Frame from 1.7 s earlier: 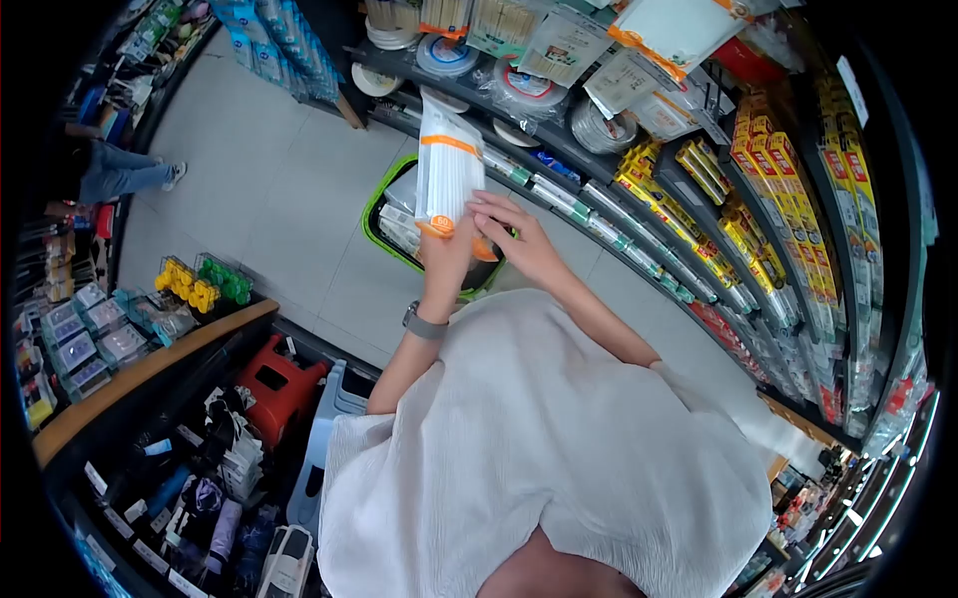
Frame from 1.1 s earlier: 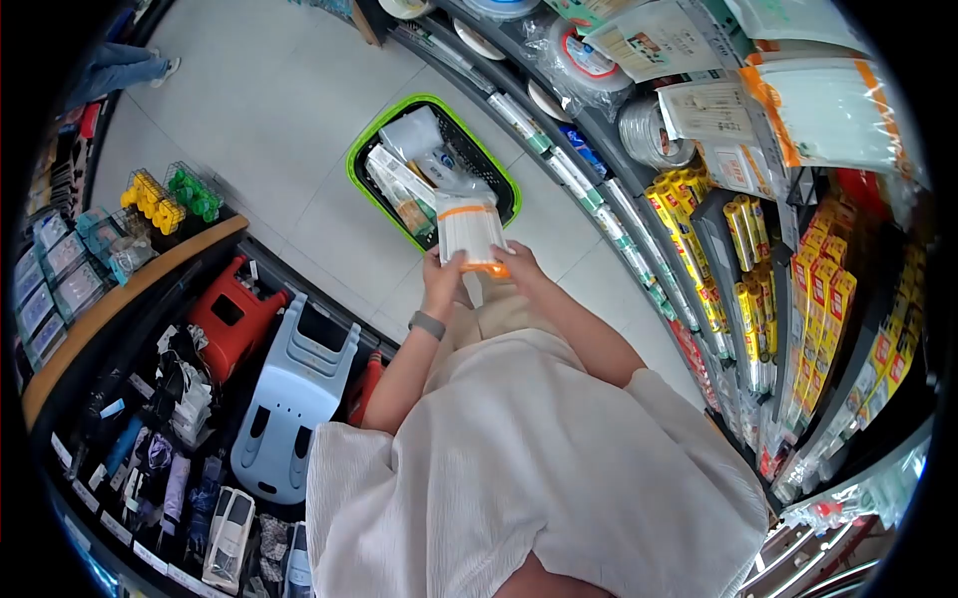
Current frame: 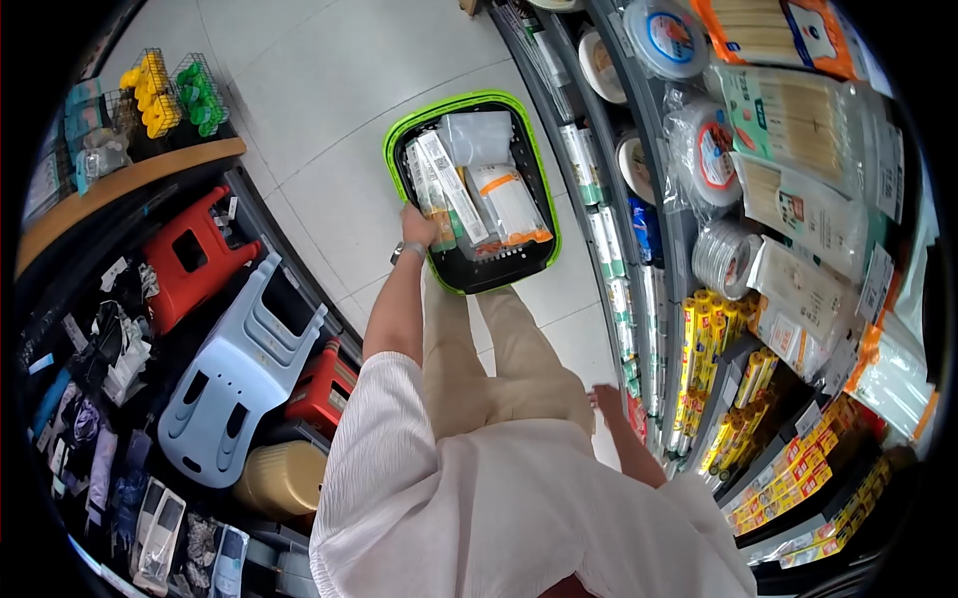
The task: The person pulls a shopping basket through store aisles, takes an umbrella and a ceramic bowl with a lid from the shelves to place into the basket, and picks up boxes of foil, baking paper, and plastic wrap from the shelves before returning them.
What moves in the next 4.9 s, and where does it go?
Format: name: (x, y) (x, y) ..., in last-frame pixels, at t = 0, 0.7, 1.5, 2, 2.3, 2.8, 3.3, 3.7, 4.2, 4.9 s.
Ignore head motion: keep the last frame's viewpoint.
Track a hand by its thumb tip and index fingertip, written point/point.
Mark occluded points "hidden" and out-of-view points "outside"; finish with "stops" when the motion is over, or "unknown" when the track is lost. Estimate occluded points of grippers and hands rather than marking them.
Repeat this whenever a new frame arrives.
green and black shopping basket: (472, 191) (461, 188) (465, 187) (460, 232) (475, 322) (484, 356) (457, 407) (427, 416) (398, 437) (358, 416)
left hand: (434, 213)/(418, 205) (429, 187)/(411, 187) (406, 198)/(396, 193) (433, 270)/(426, 271) (480, 395)/(469, 393) (521, 443)/(509, 436) (443, 445)/(438, 442) (470, 474)/(467, 471) (490, 470)/(488, 468) (506, 456)/(503, 453)
right hand: (594, 384)/(590, 386) (565, 368)/(560, 370) (591, 364)/(590, 366) (616, 307)/(624, 293) (587, 372)/(596, 341) (588, 414)/(597, 395) (511, 441)/(517, 425) (522, 445)/(524, 433) (525, 445)/(527, 435) (537, 438)/(537, 425)

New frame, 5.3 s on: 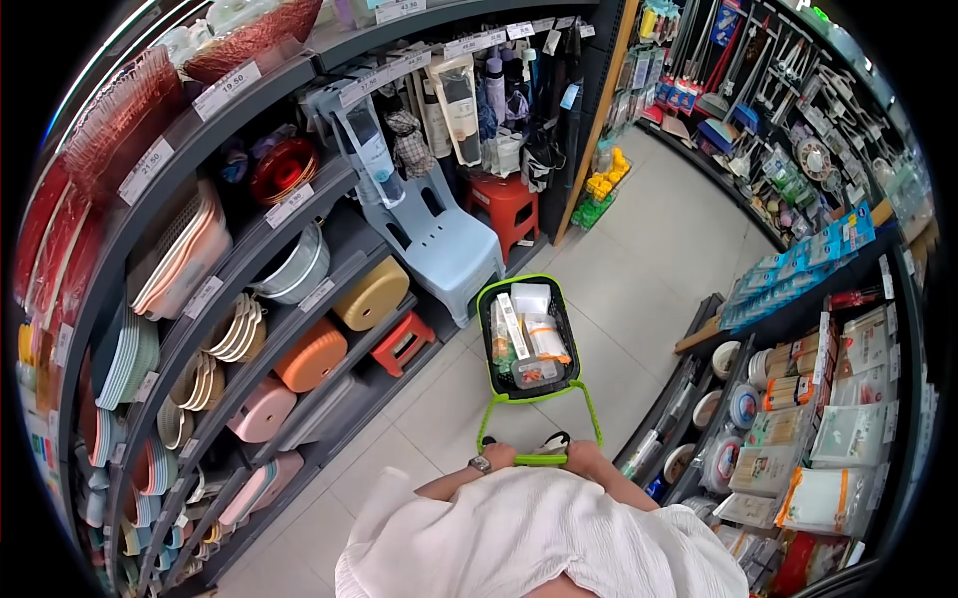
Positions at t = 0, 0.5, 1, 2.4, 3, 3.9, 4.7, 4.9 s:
green and black shopping basket: (528, 338) (550, 339) (582, 320) (567, 283) (579, 271) (595, 316) (591, 309) (588, 304)
left hand: (510, 461)/(507, 460) (541, 455)/(537, 454) (567, 434)/(561, 434) (566, 349)/(563, 345) (632, 344)/(629, 346) (655, 340)/(650, 345) (639, 326)/(633, 332) (637, 317)/(631, 324)
right hand: (563, 463)/(572, 458) (595, 453)/(595, 452) (620, 419)/(618, 416) (621, 320)/(617, 315) (642, 301)/(639, 301) (641, 280)/(632, 282) (616, 263)/(614, 263) (608, 257)/(604, 258)

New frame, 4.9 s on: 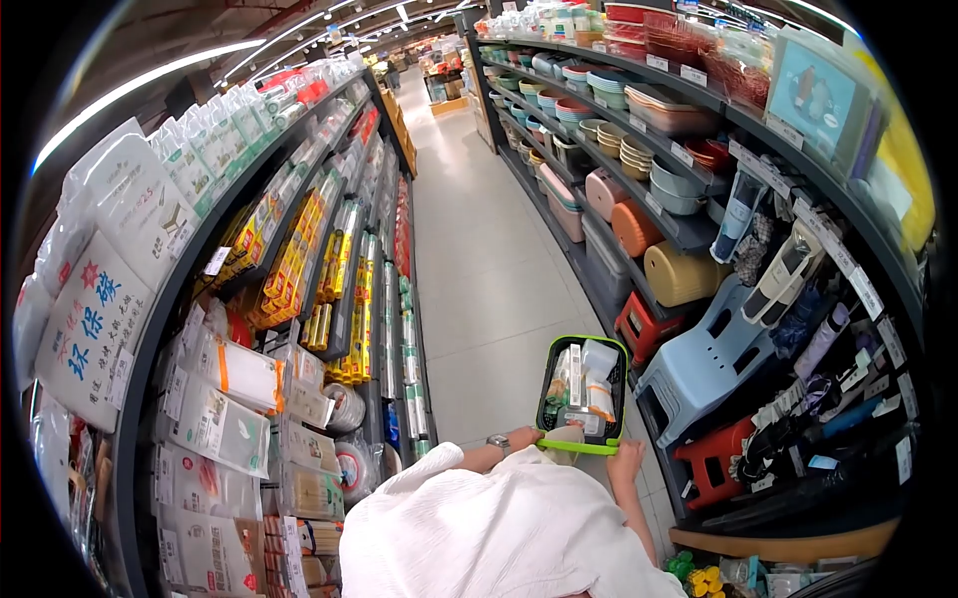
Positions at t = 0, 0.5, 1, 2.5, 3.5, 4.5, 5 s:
green and black shopping basket: (582, 393) (599, 365) (628, 317) (674, 338) (690, 352) (708, 353) (688, 345)
left hand: (542, 449)/(540, 443) (570, 440)/(559, 434) (604, 423)/(595, 422) (636, 460)/(621, 459) (639, 462)/(629, 460) (646, 460)/(637, 454) (638, 449)/(628, 442)
right hand: (618, 453)/(619, 447) (628, 430)/(637, 424) (643, 415)/(648, 409) (679, 445)/(679, 435) (687, 444)/(685, 436) (692, 440)/(695, 424) (687, 429)/(690, 425)

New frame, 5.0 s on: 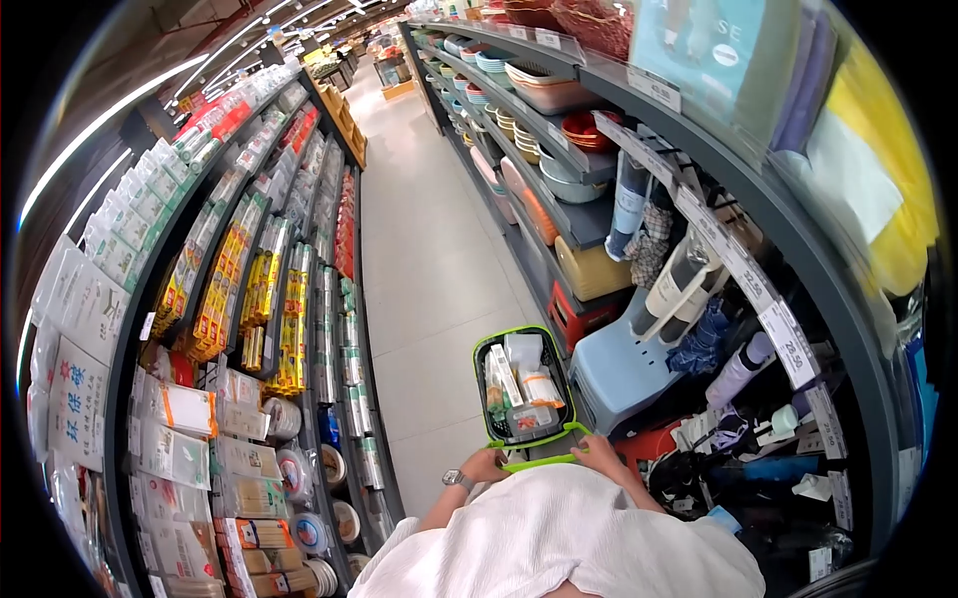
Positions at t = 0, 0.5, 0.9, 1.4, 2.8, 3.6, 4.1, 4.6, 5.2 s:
black umbrella in white packaging: (674, 284) (674, 284) (674, 284) (674, 284) (594, 331) (556, 339) (559, 359) (554, 330) (573, 319)
left hand: (509, 472)/(502, 463) (504, 440)/(487, 450) (498, 404)/(493, 409) (603, 335)/(606, 315) (563, 378)/(565, 361) (531, 399)/(539, 390) (527, 384)/(544, 386) (539, 393)/(543, 372) (542, 414)/(552, 368)
right hand: (572, 451)/(580, 445) (561, 417)/(569, 414) (568, 401)/(572, 398) (636, 348)/(656, 338) (582, 348)/(584, 343) (554, 347)/(551, 350) (570, 346)/(560, 356) (564, 341)/(570, 335) (571, 333)/(556, 325)

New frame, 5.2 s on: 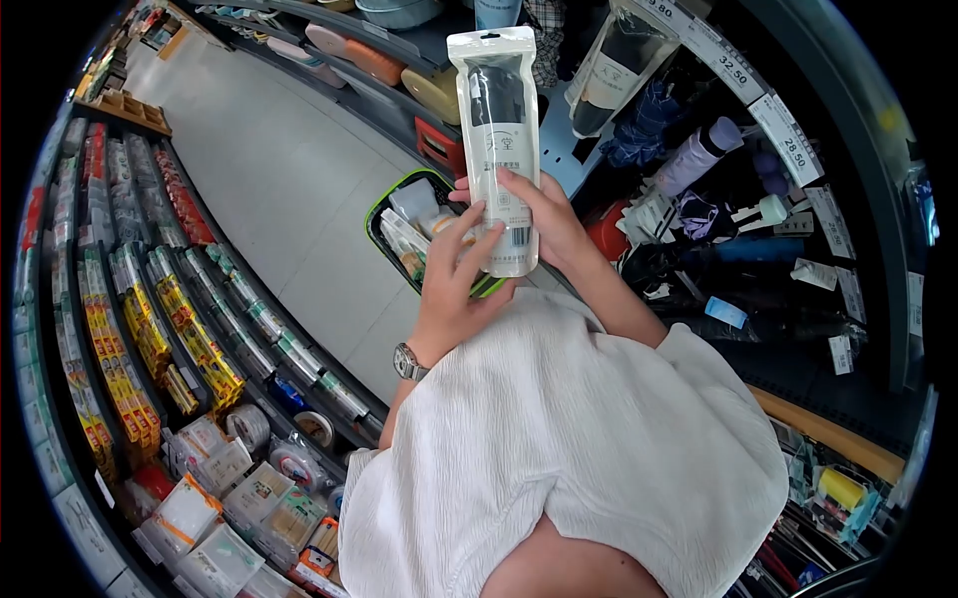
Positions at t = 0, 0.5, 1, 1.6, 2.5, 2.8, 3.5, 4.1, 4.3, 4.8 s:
black umbrella in white packaging: (500, 149) (503, 156) (512, 144) (446, 244) (480, 261) (475, 258) (460, 262) (447, 247) stops
left hand: (512, 282)/(504, 225) (500, 266)/(479, 218) (520, 265)/(482, 187) (418, 235)/(433, 236) (459, 234)/(470, 247) (455, 228)/(460, 241) (453, 240)/(453, 246) (444, 308)/(444, 319) (459, 316)/(455, 337) (456, 322)/(439, 337)
right hand: (505, 168)/(475, 166) (505, 166)/(475, 167) (499, 174)/(493, 159) (423, 238)/(428, 232) (468, 245)/(471, 258) (458, 235)/(465, 244) (461, 228)/(461, 234) (493, 245)/(496, 253) (487, 249)/(492, 257) (484, 270)/(504, 272)

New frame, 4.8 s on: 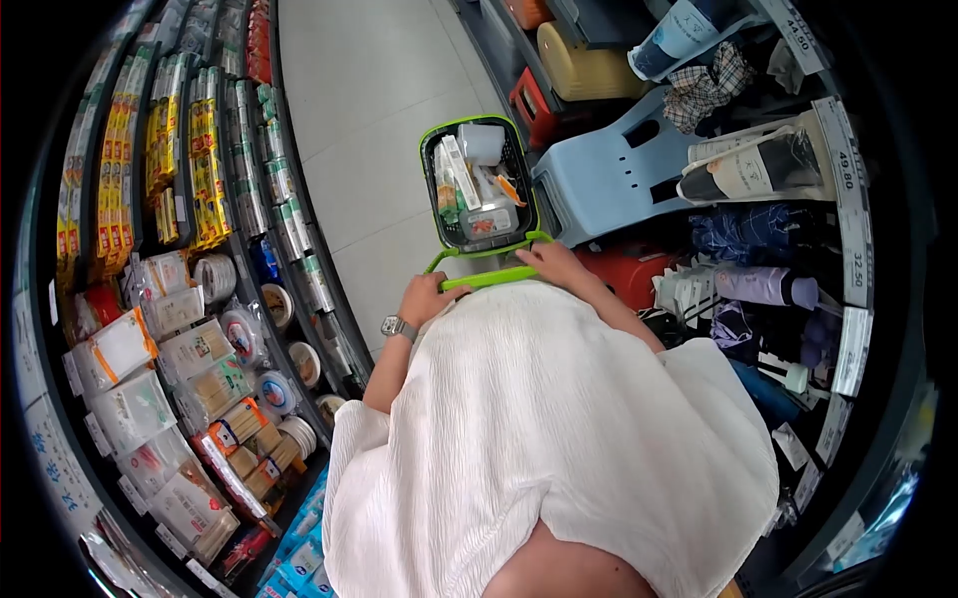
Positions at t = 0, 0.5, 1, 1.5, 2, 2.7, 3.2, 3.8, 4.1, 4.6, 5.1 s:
green and black shopping basket: (477, 185) (462, 207) (458, 229) (467, 261) (471, 276) (466, 310) (462, 362) (468, 420) (472, 436) (465, 460) (455, 488)
left hand: (466, 288)/(442, 293) (438, 339)/(417, 337) (431, 377)/(410, 370) (448, 409)/(438, 407) (485, 439)/(479, 437) (466, 459)/(459, 452) (463, 484)/(460, 480) (467, 526)/(464, 522) (470, 534)/(465, 529) (454, 541)/(450, 539) (444, 557)/(440, 554)
right hand: (519, 255)/(535, 265) (479, 328)/(490, 317) (475, 367)/(483, 356) (504, 409)/(508, 396) (535, 417)/(539, 411) (515, 434)/(520, 426) (513, 470)/(518, 463) (501, 523)/(506, 514) (500, 534)/(502, 526) (478, 529)/(478, 522) (462, 548)/(464, 540)

